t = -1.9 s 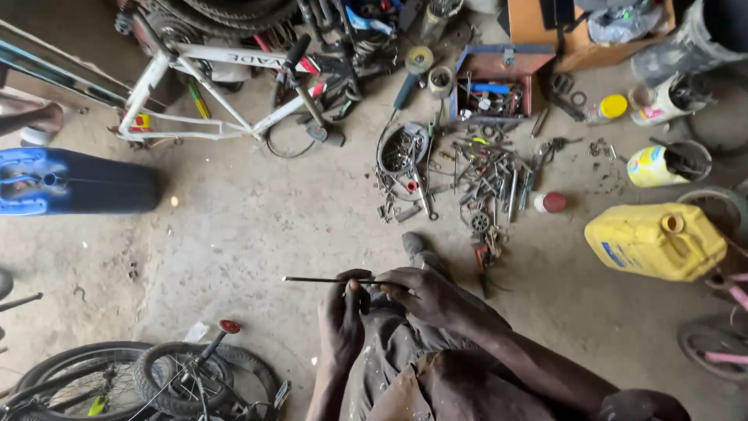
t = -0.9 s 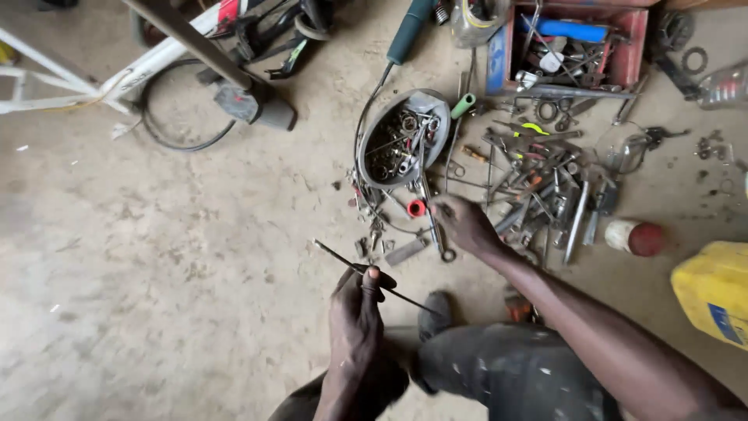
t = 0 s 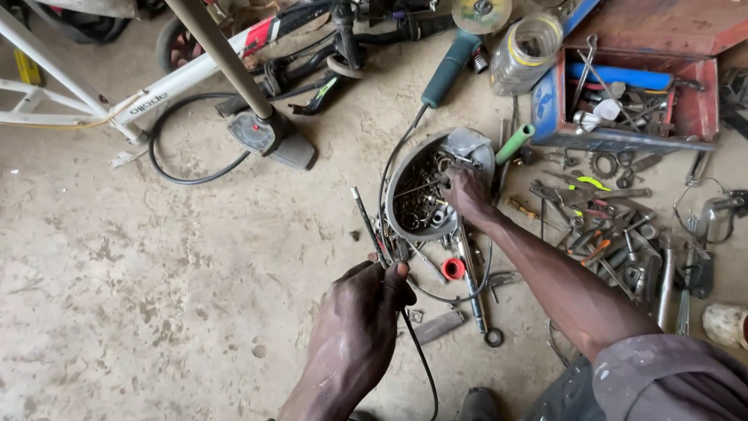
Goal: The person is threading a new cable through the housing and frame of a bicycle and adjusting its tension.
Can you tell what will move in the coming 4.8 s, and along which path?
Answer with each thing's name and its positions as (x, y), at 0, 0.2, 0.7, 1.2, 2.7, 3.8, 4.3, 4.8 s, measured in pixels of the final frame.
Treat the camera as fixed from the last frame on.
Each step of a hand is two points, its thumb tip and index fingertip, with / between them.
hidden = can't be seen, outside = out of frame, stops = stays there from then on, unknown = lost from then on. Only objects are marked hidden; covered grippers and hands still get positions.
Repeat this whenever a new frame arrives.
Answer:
black cable housing: (407, 322) (415, 325) (417, 329) (422, 294) (450, 283) outside hidden hidden
left hand: (400, 265)/(404, 309) (408, 260)/(414, 302) (409, 252)/(409, 293) (438, 187)/(442, 216) (475, 170)/(482, 191) (199, 336)/outside unknown
right hand: (440, 184)/(446, 183) (436, 194)/(440, 187) (443, 190)/(441, 186) (500, 163)/(495, 154) (514, 164)/(500, 153) unknown

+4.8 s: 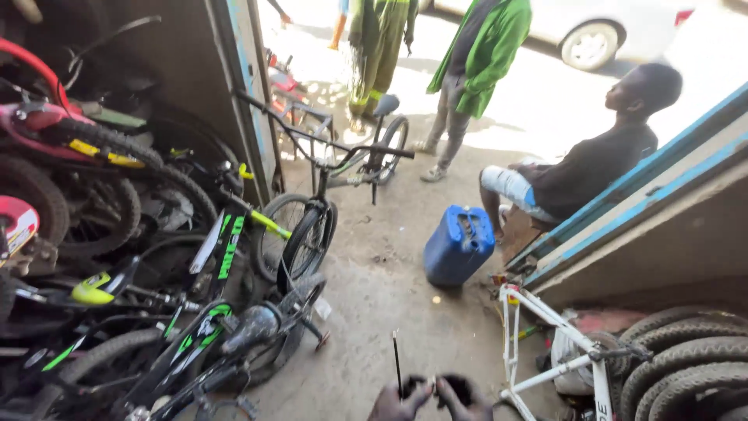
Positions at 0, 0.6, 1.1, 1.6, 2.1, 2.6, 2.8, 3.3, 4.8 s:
black cable housing: (399, 368) (422, 286) (406, 197) (356, 142) (349, 145) (357, 173) stops
small metal barrel adjuster: (431, 384) (429, 250) (402, 172) (354, 127) (344, 122) (355, 135) (355, 146) stops
grey BMX bicycle with black handlebar: (333, 181) (333, 181) (333, 181) (333, 181) (333, 181) (333, 181) (328, 105) (321, 103) (327, 94)
left hand: (429, 379)/(430, 381) (426, 249)/(428, 253) (395, 172)/(402, 178) (349, 126)/(354, 129) (338, 130)/(344, 133) (349, 149)/(352, 153) (351, 151)/(353, 154) stops
right hand: (437, 375)/(437, 371) (431, 251)/(428, 246) (403, 172)/(402, 177) (357, 133)/(356, 135) (345, 125)/(345, 124) (358, 137)/(355, 134) (361, 147)/(359, 147) (360, 157)/(357, 156) (359, 154)/(356, 150)

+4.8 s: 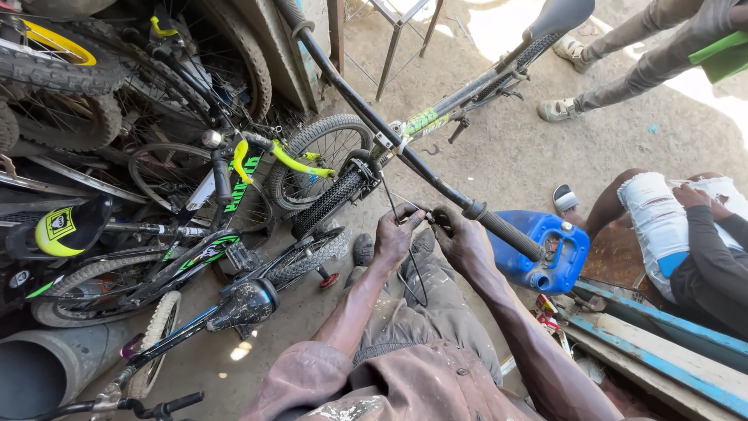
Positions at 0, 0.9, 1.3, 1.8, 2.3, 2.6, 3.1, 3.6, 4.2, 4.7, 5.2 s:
black cable housing: (415, 269) (414, 280) (415, 279) (413, 277) (410, 275) (411, 247) (532, 302) (515, 309) stops
small metal barrel adjuster: (428, 215) (436, 225) (439, 225) (437, 225) (442, 222) stops
thin silver inner brake cable: (406, 201) (418, 212) (421, 211) stops
grey BMX bicycle with black handlebar: (413, 129) (412, 129) (415, 127) (418, 125) (433, 125) (433, 125) (437, 118) stops
left hand: (425, 212)/(425, 207) (434, 223)/(424, 205) (436, 221)/(434, 212) (437, 221)/(433, 208) (425, 241)/(418, 224) (436, 265)/(427, 222) (439, 214)/(436, 224) (438, 216)/(438, 217) stops
right hand: (432, 228)/(430, 212) (475, 255)/(473, 241) (494, 247)/(487, 238) (489, 246)/(482, 238) (442, 274)/(441, 252) (411, 270)/(405, 262) (567, 238)/(557, 241) (543, 228)/(540, 230) stops

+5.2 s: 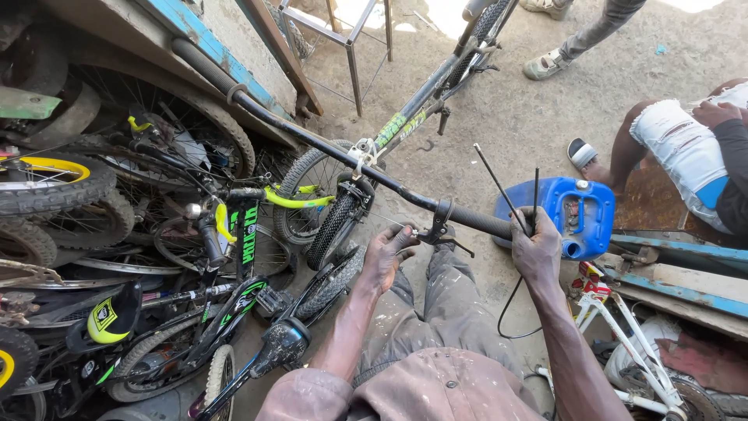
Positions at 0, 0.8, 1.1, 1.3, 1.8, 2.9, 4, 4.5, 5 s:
left hand: (412, 230)/(412, 225) (413, 229)/(412, 229) (412, 229)/(410, 230) (413, 231)/(412, 222) (416, 230)/(413, 232) (413, 231)/(413, 231) (415, 229)/(413, 230) (416, 229)/(412, 235) (368, 218)/(382, 221)

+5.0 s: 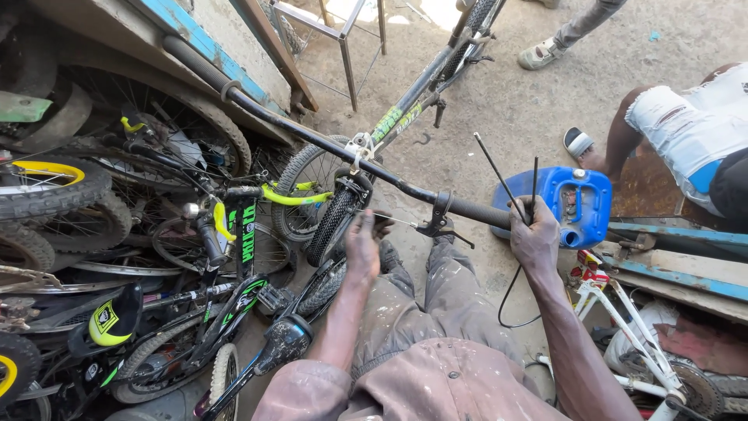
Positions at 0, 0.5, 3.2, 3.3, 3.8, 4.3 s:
black cable housing: (508, 289) (516, 296) outside outside outside outside
thin silver inner brake cable: (392, 219) (369, 222) hidden hidden hidden outside
grey BMX bicycle with black handlebar: (382, 129) (385, 131) (362, 221) stops
left hand: (366, 211)/(380, 214) (313, 222)/(326, 224) unknown
right hand: (518, 203)/(512, 204) (529, 210)/(529, 211) outside outside outside outside

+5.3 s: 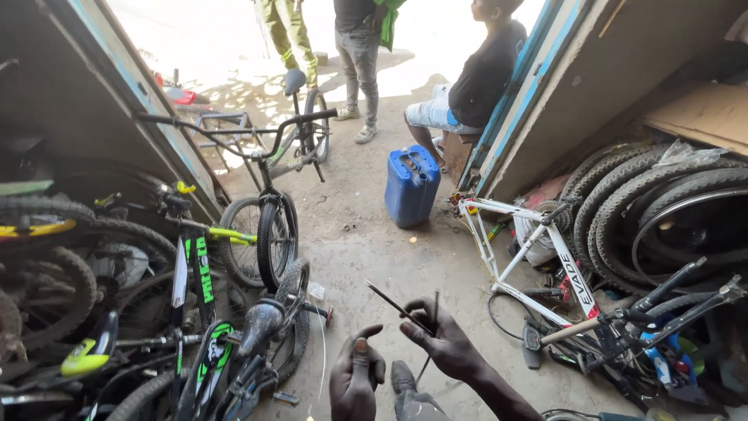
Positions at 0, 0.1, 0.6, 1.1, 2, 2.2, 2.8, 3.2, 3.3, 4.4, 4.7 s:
black cable housing: (428, 351) (423, 379) (415, 376) (419, 372) (420, 329) (423, 340) (404, 364) (307, 366) (307, 367) (293, 418) outside
thin silver inner brake cable: (324, 357) (316, 344) (315, 304) (302, 307) (341, 357) (299, 345) (320, 370) (357, 331) (369, 329) (380, 345) (374, 350)
left hand: (361, 341)/(382, 327) (359, 340)/(382, 322) (307, 322)/(315, 298) (291, 326)/(300, 305) (344, 361)/(352, 351) (357, 376)/(366, 357) (387, 402)/(398, 410) (312, 365)/(323, 353) (304, 365)/(313, 349) (341, 365)/(342, 367) (344, 369)/(343, 372)
right hand: (403, 325)/(404, 318) (401, 322)/(391, 312) (407, 318)/(397, 319) (408, 317)/(398, 317) (437, 319)/(430, 316) (434, 329)/(433, 332) (401, 334)/(403, 270) (379, 382)/(371, 376) (375, 392)/(366, 386) (409, 341)/(410, 340) (394, 346)/(389, 340)

